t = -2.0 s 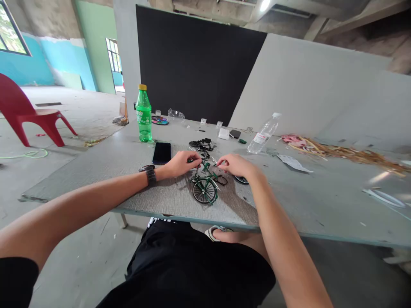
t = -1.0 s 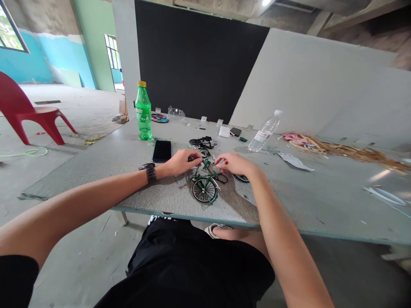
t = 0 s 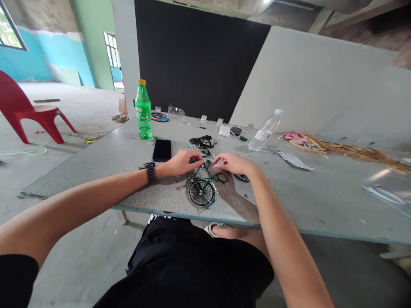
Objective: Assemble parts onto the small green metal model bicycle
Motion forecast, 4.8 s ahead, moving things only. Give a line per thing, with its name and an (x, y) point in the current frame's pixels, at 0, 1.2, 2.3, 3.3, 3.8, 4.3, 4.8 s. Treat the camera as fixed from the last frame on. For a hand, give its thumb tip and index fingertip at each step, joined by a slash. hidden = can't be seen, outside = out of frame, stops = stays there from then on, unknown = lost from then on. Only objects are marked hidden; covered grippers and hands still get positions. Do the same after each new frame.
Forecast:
small green model bicycle: (202, 182) (199, 185) (197, 185) stops

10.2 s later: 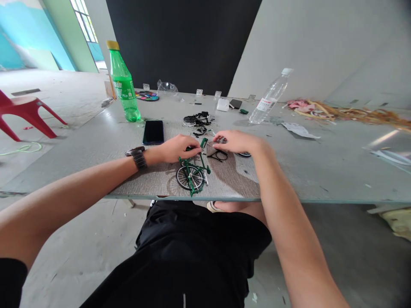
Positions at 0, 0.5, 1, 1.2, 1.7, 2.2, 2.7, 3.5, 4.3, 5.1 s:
right hand: (214, 147)/(213, 143) (216, 146)/(215, 144) (218, 145)/(218, 147) (218, 141)/(218, 143) (218, 133)/(217, 137) (216, 137)/(213, 137) (215, 130)/(215, 138) (216, 137)/(211, 139) (213, 138)/(210, 134) (203, 133)/(205, 134)

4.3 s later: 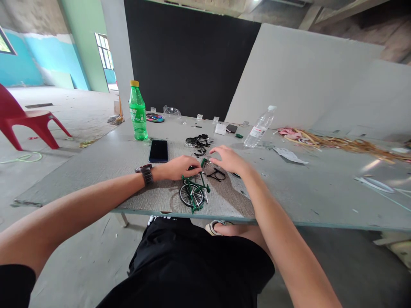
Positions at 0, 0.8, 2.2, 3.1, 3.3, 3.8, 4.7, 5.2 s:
small green model bicycle: (193, 187) (193, 187) (200, 159) (199, 154) (199, 154) (194, 145) (189, 140) (190, 140)
left hand: (202, 170)/(199, 174) (202, 170)/(199, 175) (189, 144)/(192, 145) (192, 149)/(192, 139) (192, 149)/(192, 140) (186, 143)/(184, 134) (183, 139)/(180, 131) (183, 140)/(181, 131)
right hand: (211, 159)/(209, 155) (203, 153)/(204, 155) (200, 149)/(199, 154) (201, 142)/(200, 147) (201, 140)/(200, 146) (206, 156)/(206, 154) (217, 161)/(217, 159) (215, 159)/(212, 157)

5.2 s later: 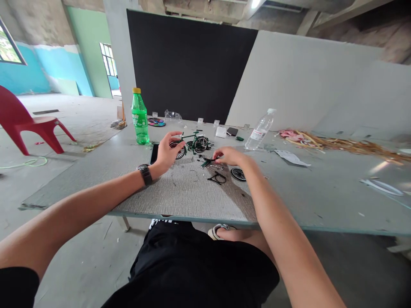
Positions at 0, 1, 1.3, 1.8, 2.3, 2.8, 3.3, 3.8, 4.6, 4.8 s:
small green model bicycle: (191, 144) (188, 141) (192, 147) (187, 141) (190, 144) (192, 147) (194, 152) (195, 156) (193, 151) (193, 151)
small dark curved mudguard: (209, 160) (212, 159) (213, 156) (218, 159) (220, 157) (220, 157) (220, 157) (220, 157) (222, 157) (218, 153)
left hand: (184, 143)/(181, 134) (181, 140)/(178, 132) (185, 145)/(183, 136) (181, 141)/(178, 132) (184, 143)/(181, 135) (187, 146)/(185, 137) (189, 149)/(188, 141) (190, 151)/(189, 143) (188, 149)/(187, 140) (188, 149)/(187, 140)
right hand: (215, 161)/(213, 160) (209, 165)/(207, 160) (210, 155)/(209, 150) (223, 158)/(220, 155) (220, 167)/(222, 165) (218, 156)/(215, 156) (216, 134)/(216, 133) (210, 134)/(207, 132) (220, 154)/(219, 154) (219, 158)/(217, 158)

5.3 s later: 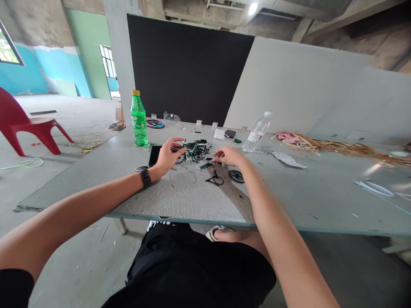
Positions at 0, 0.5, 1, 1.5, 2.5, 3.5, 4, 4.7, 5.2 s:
small green model bicycle: (191, 151) (192, 152) (192, 154) (193, 156) (195, 157) (195, 157) (195, 158) stops
left hand: (186, 149)/(184, 141) (187, 150)/(186, 142) (188, 151)/(186, 143) (188, 152)/(187, 144) (189, 154)/(190, 145) (189, 154)/(190, 145) (190, 154)/(190, 145) (191, 155)/(191, 147) (192, 158)/(193, 149)

